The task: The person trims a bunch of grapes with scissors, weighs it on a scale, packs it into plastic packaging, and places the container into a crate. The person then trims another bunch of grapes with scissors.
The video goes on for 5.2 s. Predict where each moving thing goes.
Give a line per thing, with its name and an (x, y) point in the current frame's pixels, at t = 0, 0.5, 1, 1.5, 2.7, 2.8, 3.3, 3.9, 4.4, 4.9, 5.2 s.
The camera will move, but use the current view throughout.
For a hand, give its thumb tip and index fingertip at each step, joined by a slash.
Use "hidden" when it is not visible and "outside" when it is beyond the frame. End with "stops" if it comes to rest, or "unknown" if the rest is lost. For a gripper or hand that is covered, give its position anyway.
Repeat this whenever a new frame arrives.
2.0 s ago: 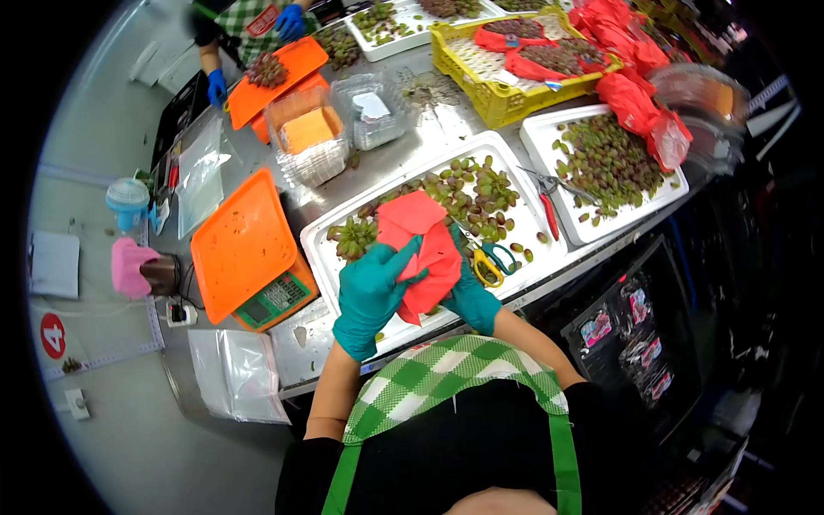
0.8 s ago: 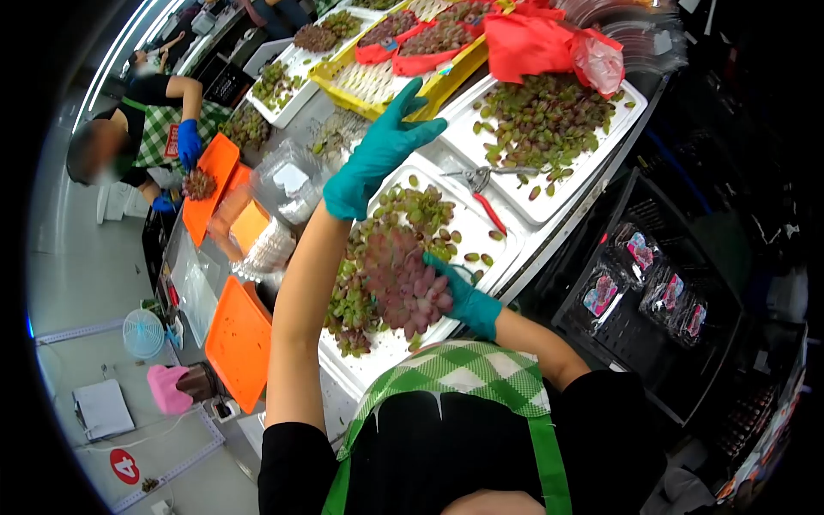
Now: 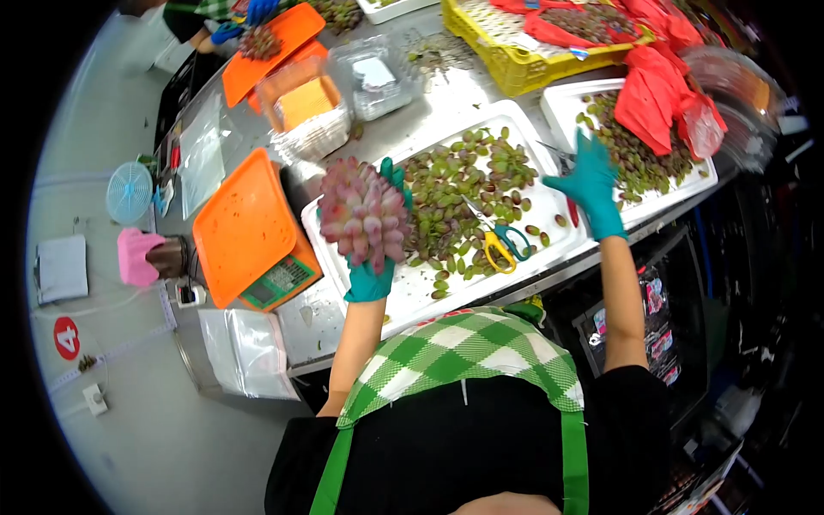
bunch of purple grapes: (364, 212) (355, 189) (355, 198) (369, 206) (351, 207) (356, 205) (366, 207) (361, 219) (383, 224) (390, 229) (393, 230)
red-handled pruning shears: (565, 167) (560, 169) (458, 223) (466, 231) (599, 164) (605, 161) (606, 171) stops
yellow and teal scissors: (498, 239) (498, 239) (498, 239) (498, 239) (498, 239) (498, 239) (485, 226) (500, 235) (445, 243) (461, 244) (465, 251)
left hand: (360, 227)/(366, 206) (331, 188)/(349, 163) (333, 198)/(352, 180) (322, 217)/(345, 191) (340, 204)/(351, 179) (347, 204)/(356, 179) (346, 204)/(363, 185) (350, 212)/(393, 200) (341, 217)/(362, 191) (348, 216)/(370, 192) (337, 232)/(362, 203)
right hand: (548, 178)/(582, 130) (556, 195)/(573, 159) (476, 247)/(469, 206) (486, 254)/(480, 207) (589, 172)/(611, 138) (595, 170)/(620, 144) (488, 251)/(491, 215) (498, 254)/(501, 214) (435, 267)/(434, 218) (440, 270)/(450, 218) (444, 271)/(459, 214)

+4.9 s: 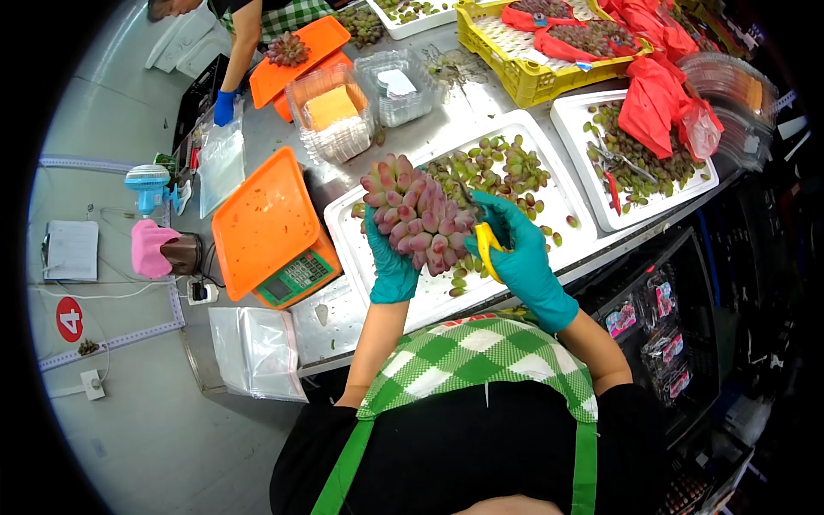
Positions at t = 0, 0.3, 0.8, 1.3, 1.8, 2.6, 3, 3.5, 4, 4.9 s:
bunch of purple grapes: (417, 214) (420, 215) (428, 225) (429, 223) (425, 221) (418, 220) (421, 221) (421, 227) (460, 219) (421, 204)
yellow and teal scissors: (482, 232) (489, 236) (504, 228) (500, 230) (495, 210) (491, 208) (529, 207) (555, 188) (530, 203) (499, 167)
left hand: (379, 198)/(398, 180) (366, 215)/(391, 190) (382, 209)/(410, 183) (392, 215)/(398, 181) (383, 216)/(399, 193) (379, 220)/(398, 203) (386, 212)/(393, 201) (380, 206)/(397, 176) (413, 193)/(431, 179) (417, 204)/(435, 173)
right hand: (466, 245)/(476, 196) (470, 246)/(484, 191) (506, 252)/(490, 204) (527, 244)/(527, 222) (520, 245)/(522, 232) (502, 246)/(504, 233) (522, 238)/(522, 218) (506, 222)/(498, 173) (496, 204)/(480, 198) (488, 186)/(494, 160)

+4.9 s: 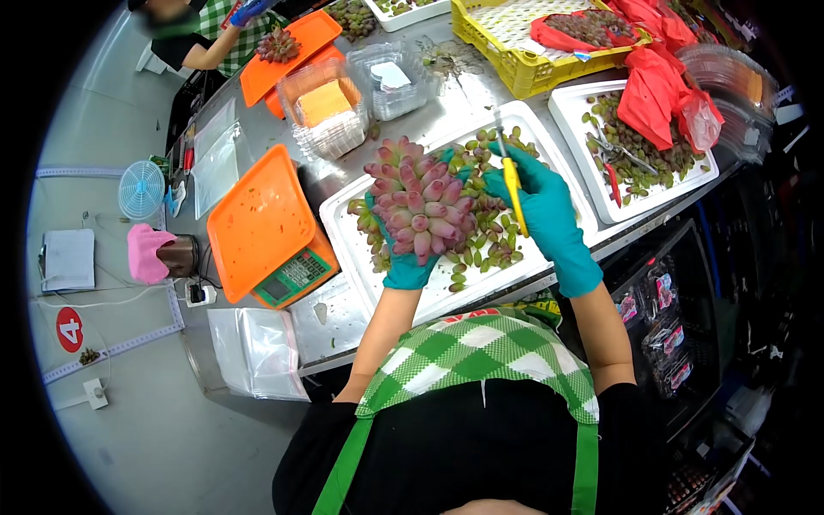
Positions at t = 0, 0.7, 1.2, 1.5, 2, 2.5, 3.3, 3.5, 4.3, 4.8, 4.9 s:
bunch of purple grapes: (418, 201) (432, 210) (439, 208) (469, 203) (430, 222) (417, 212) (406, 212) (398, 208) (398, 211) (407, 214) (407, 214)
yellow and teal scissors: (510, 178) (462, 223) (500, 207) (522, 199) (483, 202) (464, 226) (495, 212) (443, 248) (488, 227) (482, 233) (482, 236)
left hand: (414, 202)/(432, 169) (396, 202)/(423, 180) (393, 201)/(429, 175) (403, 186)/(428, 165) (365, 216)/(423, 174) (382, 219)/(402, 188) (350, 221)/(378, 184) (350, 230)/(381, 187) (348, 212)/(367, 182) (357, 215)/(379, 181) unknown
right hand: (488, 182)/(493, 154) (467, 223)/(458, 186) (477, 223)/(492, 173) (517, 194)/(491, 187) (466, 208)/(460, 184) (465, 237)/(468, 193) (492, 219)/(491, 166) (452, 253)/(441, 209) (510, 229)/(474, 188) (517, 233)/(505, 212) (519, 230)/(504, 213)

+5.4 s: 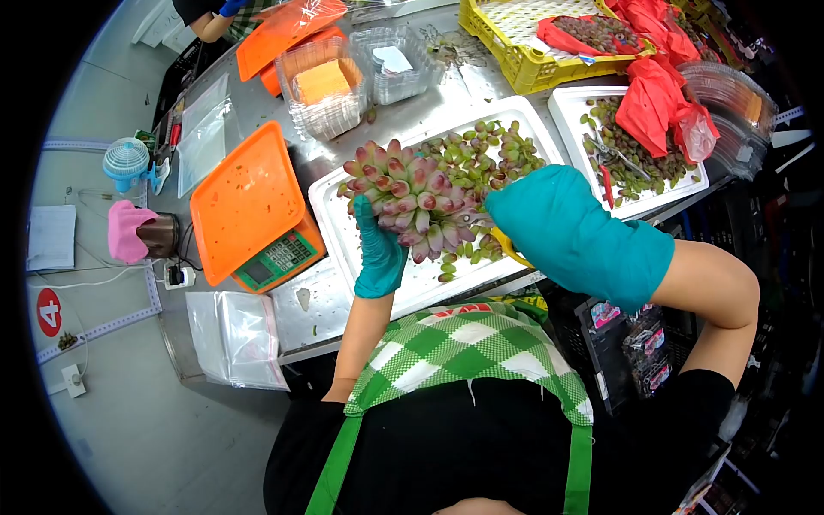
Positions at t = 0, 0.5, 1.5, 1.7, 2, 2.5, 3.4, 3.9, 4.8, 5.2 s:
bunch of purple grapes: (412, 200) (411, 200) (415, 197) (416, 197) (420, 201) (418, 202) (419, 204) (415, 205) (405, 207) (397, 207)
yellow and teal scissors: (492, 232) (493, 229) (498, 229) (497, 228) (494, 231) (495, 231) (490, 241) (479, 235) (445, 216) (509, 208)
left hand: (358, 196)/(381, 160) (355, 197)/(381, 162) (363, 191)/(381, 160) (367, 189)/(386, 163) (367, 192)/(390, 164) (358, 193)/(392, 162) (363, 192)/(399, 163) (361, 194)/(399, 163) (341, 216)/(381, 171) (345, 197)/(390, 163)
right hand: (530, 232)/(522, 217) (531, 230)/(525, 219) (530, 228)/(536, 222) (533, 227)/(534, 222) (531, 231)/(527, 223) (524, 225)/(524, 220) (522, 237)/(525, 233) (527, 231)/(522, 218) (451, 230)/(460, 197) (527, 212)/(513, 166)

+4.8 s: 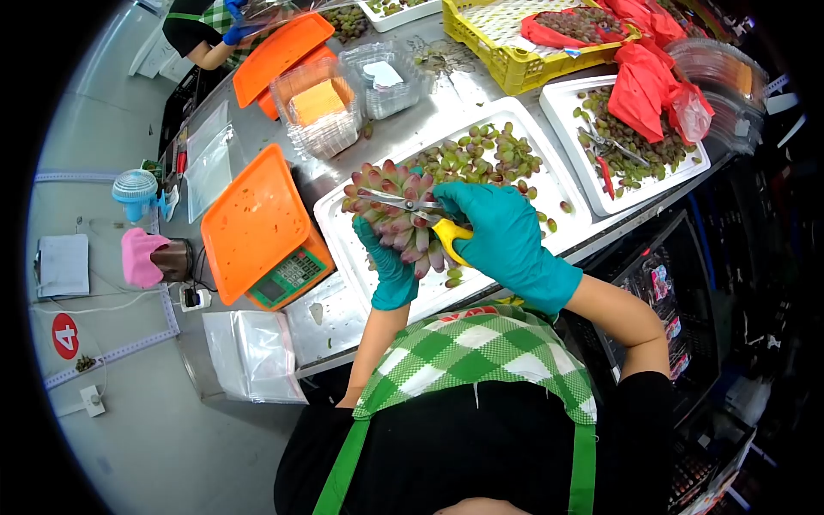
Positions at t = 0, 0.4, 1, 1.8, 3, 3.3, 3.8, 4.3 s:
bunch of purple grapes: (400, 216) (393, 216) (414, 215) (417, 214) (417, 216) (409, 217) (395, 223) (413, 230)
yellow and teal scissors: (435, 220) (493, 206) (468, 225) (507, 234) (478, 232) (485, 231) (516, 243) (492, 234)
left hand: (341, 229)/(374, 184) (343, 211)/(384, 175) (357, 207)/(389, 175) (357, 206)/(397, 174) (359, 205)/(400, 173) (352, 213)/(389, 177) (323, 226)/(392, 166) (377, 206)/(378, 177)
right hand: (443, 233)/(448, 201) (513, 209)/(491, 165) (510, 210)/(481, 182) (534, 227)/(519, 200) (530, 219)/(494, 189) (542, 212)/(503, 183) (545, 247)/(522, 212) (493, 250)/(486, 210)

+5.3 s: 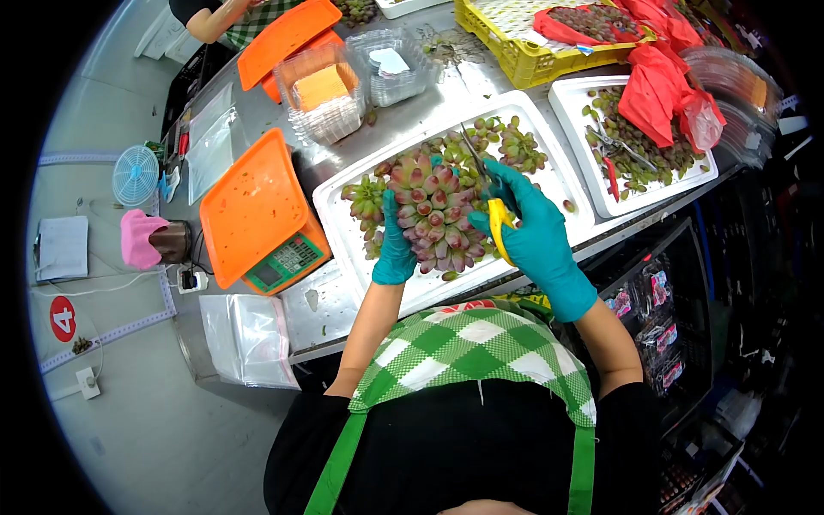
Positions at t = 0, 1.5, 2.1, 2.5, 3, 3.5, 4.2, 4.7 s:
yellow and teal scissors: (494, 201) (478, 207) (512, 226) (483, 224) (487, 229) (478, 226) stops
left hand: (387, 189)/(430, 170) (408, 188)/(435, 183) (399, 191)/(421, 179) (395, 190)/(421, 178) (399, 192)/(425, 179) (401, 185)/(420, 183) (379, 197)/(424, 181) (387, 194)/(433, 179)
right hand: (475, 218)/(490, 169) (468, 219)/(468, 184) (530, 208)/(506, 183) (522, 216)/(505, 191) (520, 221)/(509, 202) (522, 219)/(502, 191) (517, 227)/(493, 190) (516, 224)/(502, 198)

